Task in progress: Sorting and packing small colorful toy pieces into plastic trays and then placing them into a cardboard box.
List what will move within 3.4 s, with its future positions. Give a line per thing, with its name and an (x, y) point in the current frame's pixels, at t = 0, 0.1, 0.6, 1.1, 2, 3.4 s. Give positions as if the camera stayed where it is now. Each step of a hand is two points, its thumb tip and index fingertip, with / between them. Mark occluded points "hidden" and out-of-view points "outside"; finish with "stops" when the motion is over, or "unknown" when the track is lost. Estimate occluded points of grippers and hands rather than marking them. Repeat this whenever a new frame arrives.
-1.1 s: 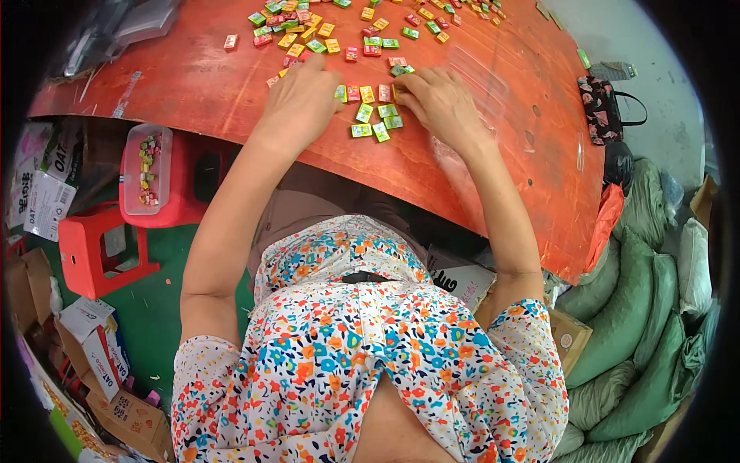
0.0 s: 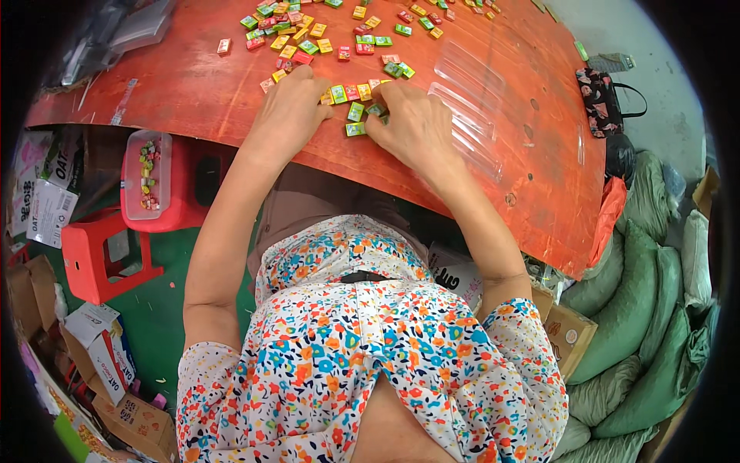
row of small colorful toy boxes: (355, 93) (355, 93) (361, 93) (381, 81) (465, 148) (504, 157)
small green toy box: (376, 110) (388, 94) (398, 89) (435, 116) (493, 169) (521, 185)
left hand: (327, 108)/(323, 87) (330, 110)/(323, 88) (337, 111)/(330, 85) (364, 91)/(360, 74) (439, 151)/(451, 124) (357, 137)/(359, 96)
right hand: (378, 112)/(385, 95) (398, 101)/(398, 85) (401, 95)/(395, 73) (403, 90)/(400, 71) (479, 171)/(492, 151) (425, 119)/(417, 90)

